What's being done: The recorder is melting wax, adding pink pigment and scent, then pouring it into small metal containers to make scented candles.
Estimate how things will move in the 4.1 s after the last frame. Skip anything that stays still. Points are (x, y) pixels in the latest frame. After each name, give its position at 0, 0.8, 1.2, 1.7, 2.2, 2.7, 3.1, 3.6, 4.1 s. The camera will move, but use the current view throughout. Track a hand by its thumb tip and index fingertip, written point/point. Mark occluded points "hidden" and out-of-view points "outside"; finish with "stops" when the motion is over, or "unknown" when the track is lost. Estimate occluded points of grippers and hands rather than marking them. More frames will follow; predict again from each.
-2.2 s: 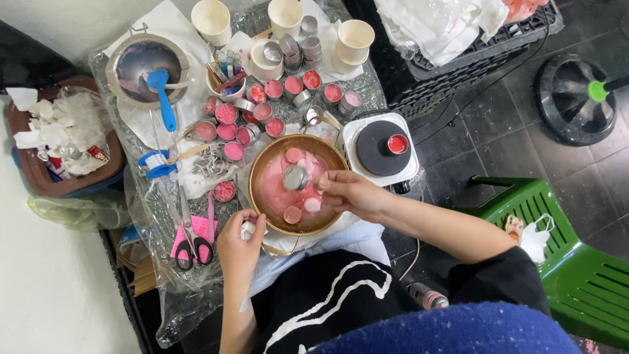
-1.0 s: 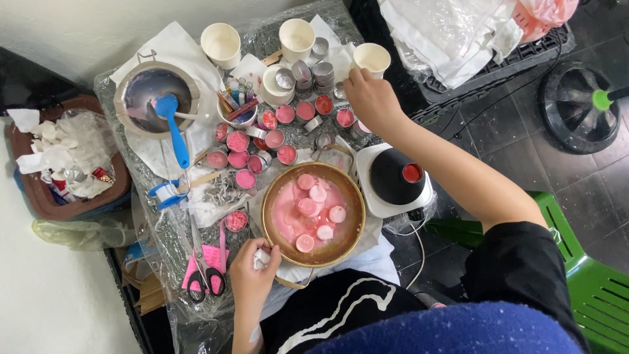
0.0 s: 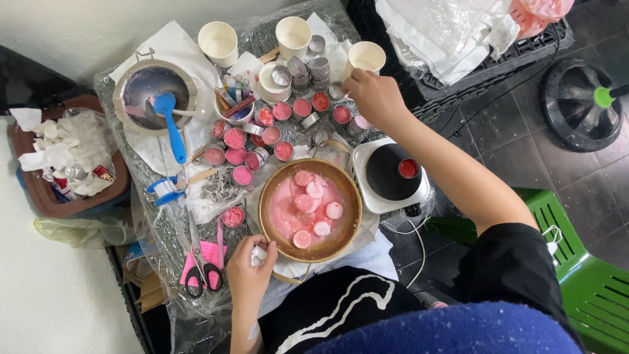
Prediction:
metal tweezers: hidden (350, 94) (348, 95) (392, 141) (427, 170) (422, 170) (422, 170) (364, 203) (321, 206)
small metal tealight tin: (336, 91) (340, 91) (346, 100) (351, 96) stops
small metal tealight tin: (408, 169) (408, 169) (408, 169) (408, 169) (408, 169) (410, 169) (410, 169) (346, 206) (304, 204)
right hand: (357, 90)/(351, 87) (358, 100)/(345, 98) (357, 96)/(346, 92) (404, 143)/(402, 135) (434, 181)/(427, 172) (426, 179)/(424, 172) (428, 180)/(424, 172) (371, 207)/(368, 199) (326, 207)/(323, 214)

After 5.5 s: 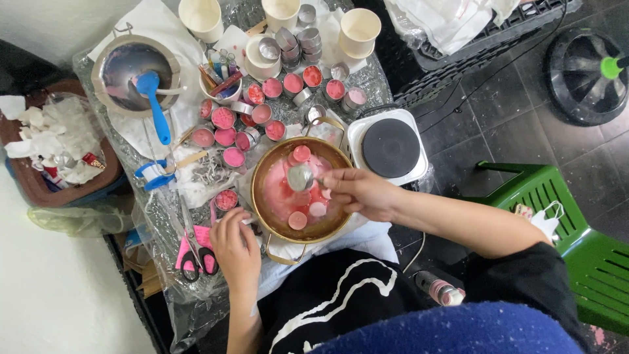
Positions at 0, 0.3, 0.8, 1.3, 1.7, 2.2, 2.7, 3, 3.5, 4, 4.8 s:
metal tweezers: (320, 179) (330, 169) (336, 173) (349, 79) (353, 85) (359, 94) (328, 193) (338, 200) (332, 207) (321, 225) (334, 222)
small metal tealight tin: (300, 177) (312, 164) (318, 170) (336, 78) stops
white paper tissue: (247, 226) (244, 224) (233, 229) (237, 235) (235, 231) (233, 241) (239, 260) (239, 276) stops
left hand: (244, 224)/(245, 216) (242, 223)/(241, 213) (243, 221)/(237, 217) (255, 226)/(250, 223) (253, 228)/(248, 222) (251, 232)/(245, 226) (236, 241)/(223, 231) (252, 245)/(240, 232) (280, 247)/(273, 235) (308, 232)/(305, 224) (308, 238)/(306, 231)
right hand: (327, 184)/(321, 188) (342, 167)/(334, 175) (347, 175)/(337, 178) (351, 79)/(355, 76) (354, 79)/(351, 74) (355, 99)/(355, 92) (334, 198)/(334, 186) (336, 205)/(337, 196) (329, 213)/(330, 200) (329, 225)/(331, 215) (348, 223)/(347, 221)

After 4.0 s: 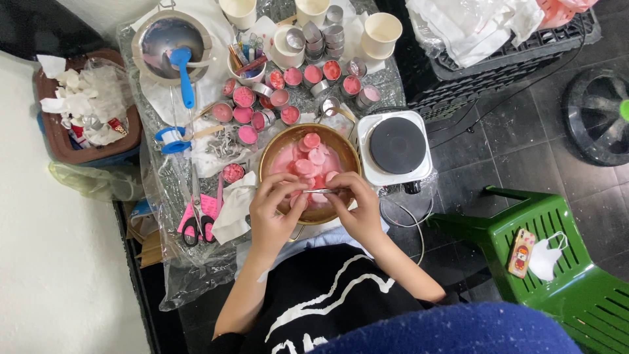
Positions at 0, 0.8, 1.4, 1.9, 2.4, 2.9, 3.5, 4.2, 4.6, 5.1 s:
metal tweezers: (319, 191) (333, 189) (334, 188) (330, 196) (340, 192) (338, 194) (336, 196) (334, 192) (326, 197) (327, 184)
left hand: (306, 194)/(304, 185) (306, 200)/(304, 192) (316, 197)/(311, 184) (313, 198)/(307, 193) (291, 191)/(289, 186) (316, 195)/(312, 187) (310, 192)/(308, 188) (318, 197)/(317, 184) (317, 199)/(321, 190) (312, 199)/(307, 198)
right hand: (328, 195)/(331, 184) (346, 193)/(345, 188) (343, 192)/(345, 184) (338, 201)/(339, 192) (342, 199)/(344, 190) (342, 200)/(348, 189) (339, 202)/(345, 192) (340, 197)/(345, 186) (334, 201)/(334, 195) (342, 193)/(342, 189)

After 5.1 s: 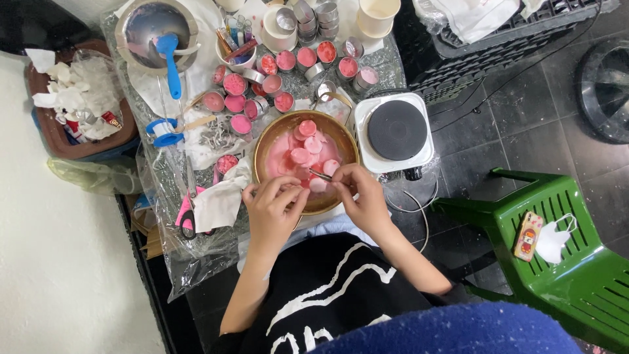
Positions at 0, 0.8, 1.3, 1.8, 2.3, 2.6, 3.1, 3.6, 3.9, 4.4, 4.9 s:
metal tweezers: (322, 176) (196, 195) (205, 182) (206, 191) stops
crumpled white tissue wad: outside outside outside outside outside outside outside outside outside outside (515, 25)
left hand: (307, 191)/(301, 191) (207, 192)/(196, 197) (214, 183)/(202, 187) (316, 198)/(311, 164) (275, 178)/(269, 151) (274, 192)/(272, 171) (242, 189)/(224, 166) (296, 187)/(299, 158) (338, 172)/(347, 139) (453, 80)/(468, 67) (460, 68)/(471, 54)
right hand: (338, 185)/(338, 180) (325, 180)/(317, 171) (320, 185)/(321, 182) (326, 170)/(293, 166) (328, 173)/(311, 146) (326, 196)/(297, 164) (312, 185)/(305, 159) (309, 186)/(302, 148) (369, 172)/(354, 132) (496, 60)/(508, 43) (497, 44)/(513, 38)

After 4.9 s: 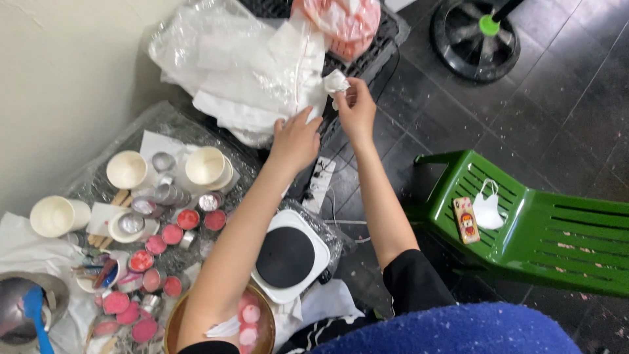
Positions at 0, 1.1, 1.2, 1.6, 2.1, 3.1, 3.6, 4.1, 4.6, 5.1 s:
crumpled white tissue wad: (336, 85) (318, 252) (315, 261) (340, 256) (329, 231) (351, 224) (333, 144) (347, 67) (338, 73) (349, 64)
left hand: (316, 139)/(319, 121) outside outside outside outside outside (219, 346)/(217, 334) (232, 291)/(229, 276) (246, 276)/(243, 255) (221, 313)/(212, 292)
right hand: (337, 95)/(347, 82) (329, 248)/(333, 247) (328, 255)/(331, 253) (347, 254)/(350, 243) (338, 234)/(344, 224) (349, 233)/(352, 221) (337, 152)/(338, 146) (350, 69)/(357, 67) (335, 89)/(349, 70) (311, 174)/(328, 128)

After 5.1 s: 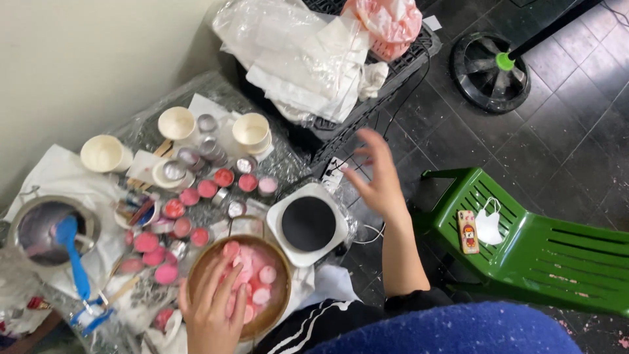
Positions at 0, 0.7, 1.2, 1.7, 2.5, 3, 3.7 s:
gold two-handled pot: (239, 287) (257, 277) (223, 299) (316, 237) (327, 216) (332, 217) (328, 222)
left hand: (243, 287)/(238, 265) (247, 352)/(229, 332) outside (244, 267)/(240, 259) (259, 272)/(257, 259) (276, 267)/(256, 245) (276, 275)/(263, 249)
right hand: (345, 166)/(369, 127) (262, 226)/(245, 207) (265, 244)/(251, 219) (385, 206)/(385, 184) (394, 237)/(403, 223) (365, 251)/(377, 233) (366, 250)/(369, 233)

